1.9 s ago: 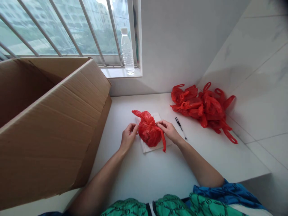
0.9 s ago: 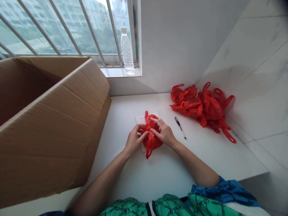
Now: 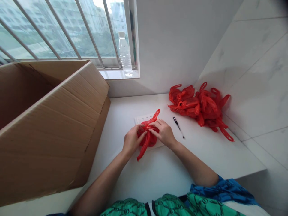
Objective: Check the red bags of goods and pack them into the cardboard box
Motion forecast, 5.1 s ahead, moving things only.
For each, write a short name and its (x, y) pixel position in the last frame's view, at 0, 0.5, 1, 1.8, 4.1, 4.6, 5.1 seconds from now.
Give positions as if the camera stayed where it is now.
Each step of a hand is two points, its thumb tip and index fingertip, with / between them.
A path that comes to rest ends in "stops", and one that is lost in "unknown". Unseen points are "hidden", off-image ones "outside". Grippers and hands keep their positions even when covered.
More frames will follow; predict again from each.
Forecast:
red plastic bag of goods: (148, 134) (147, 131) (149, 128) (149, 135) (152, 141) (151, 141) (157, 135)
left hand: (146, 132)/(145, 128) (134, 125)/(136, 120) (134, 119)/(134, 118) (133, 126)/(141, 124) (141, 150)/(142, 130) (142, 149)/(142, 129) (141, 141)/(141, 125)
right hand: (149, 129)/(149, 127) (162, 120)/(164, 121) (165, 119)/(167, 115) (162, 132)/(156, 128) (159, 131)/(158, 135) (153, 131)/(147, 136) (157, 126)/(157, 125)

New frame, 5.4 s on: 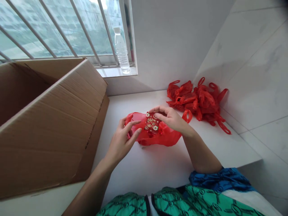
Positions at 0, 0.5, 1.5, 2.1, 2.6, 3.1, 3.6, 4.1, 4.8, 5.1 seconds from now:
red plastic bag of goods: (157, 132) (156, 132) (155, 133) (151, 132) (150, 132) (150, 132) (153, 132) (152, 132) (147, 120) (144, 129)
left hand: (140, 130)/(141, 123) (138, 126)/(137, 132) (139, 127)/(137, 132) (135, 134)/(136, 124) (136, 133)/(138, 124) (135, 132)/(137, 123) (128, 137)/(124, 120) (124, 126)/(123, 126) (127, 92)/(125, 81) (135, 103)/(150, 107)
right hand: (155, 115)/(149, 114) (151, 131)/(144, 123) (144, 126)/(146, 133) (153, 124)/(155, 130) unknown

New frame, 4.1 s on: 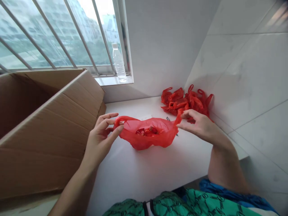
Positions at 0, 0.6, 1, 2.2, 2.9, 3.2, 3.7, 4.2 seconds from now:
red plastic bag of goods: (148, 133) (144, 122) (141, 132) (144, 130) stops
left hand: (123, 129)/(122, 129) (125, 99)/(123, 90) (132, 108)/(146, 112) (146, 118)/(146, 115) (122, 116)/(121, 113) (130, 127)/(128, 120) (144, 127)/(142, 119) (145, 128)/(144, 122)
right hand: (179, 124)/(181, 120) (154, 101)/(160, 81) (136, 115)/(133, 112) (145, 113)/(145, 113) (164, 138)/(162, 138) (160, 136)/(159, 121) (143, 134)/(144, 119) (143, 134)/(144, 123)

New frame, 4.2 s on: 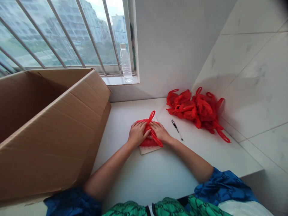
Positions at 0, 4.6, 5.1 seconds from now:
red plastic bag of goods: (148, 134) (32, 115) (32, 115)
right hand: (147, 135)/(148, 124) (178, 119)/(173, 124) (177, 114)/(177, 107)

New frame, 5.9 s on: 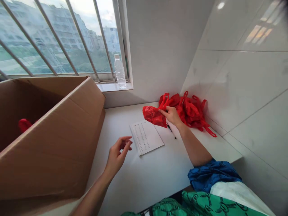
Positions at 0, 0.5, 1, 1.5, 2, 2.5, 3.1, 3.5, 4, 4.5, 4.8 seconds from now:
red plastic bag of goods: (155, 116) (147, 137) (144, 134) (143, 134) (145, 133) (148, 139) (146, 138) (146, 138) (146, 137) (146, 133) (145, 132)
left hand: (130, 143)/(131, 139) (137, 135)/(137, 131) (130, 131)/(132, 134) (135, 133)/(133, 130) (133, 133)/(134, 130) (140, 135)/(137, 129) (138, 133)/(141, 134) (133, 131)/(137, 137) (133, 132)/(136, 137) (139, 133)/(143, 132) (143, 137)/(143, 133)
right hand: (159, 110)/(160, 113) (152, 133)/(150, 129) (150, 130)/(148, 129) (150, 130)/(148, 125) (155, 125)/(156, 125) (153, 132)/(149, 126) (148, 134)/(147, 130) (149, 134)/(147, 129) (150, 134)/(147, 127) (151, 131)/(149, 126) (150, 128)/(147, 126)

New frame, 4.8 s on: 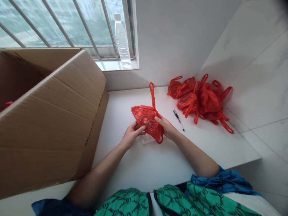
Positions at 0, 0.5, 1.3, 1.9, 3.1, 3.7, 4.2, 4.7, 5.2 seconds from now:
left hand: (146, 127)/(146, 121) (145, 127)/(146, 121) (147, 127)/(145, 122) (149, 132)/(146, 120) (148, 132)/(145, 119) (142, 125)/(139, 117) (138, 125)/(139, 117) (148, 125)/(150, 120) (147, 124)/(146, 125)
right hand: (155, 118)/(151, 115) (153, 121)/(153, 116) (149, 125)/(150, 118) (153, 121)/(151, 116) (150, 131)/(148, 117) (155, 126)/(154, 114) (148, 133)/(150, 129) (156, 120)/(154, 121) (153, 123)/(153, 123)

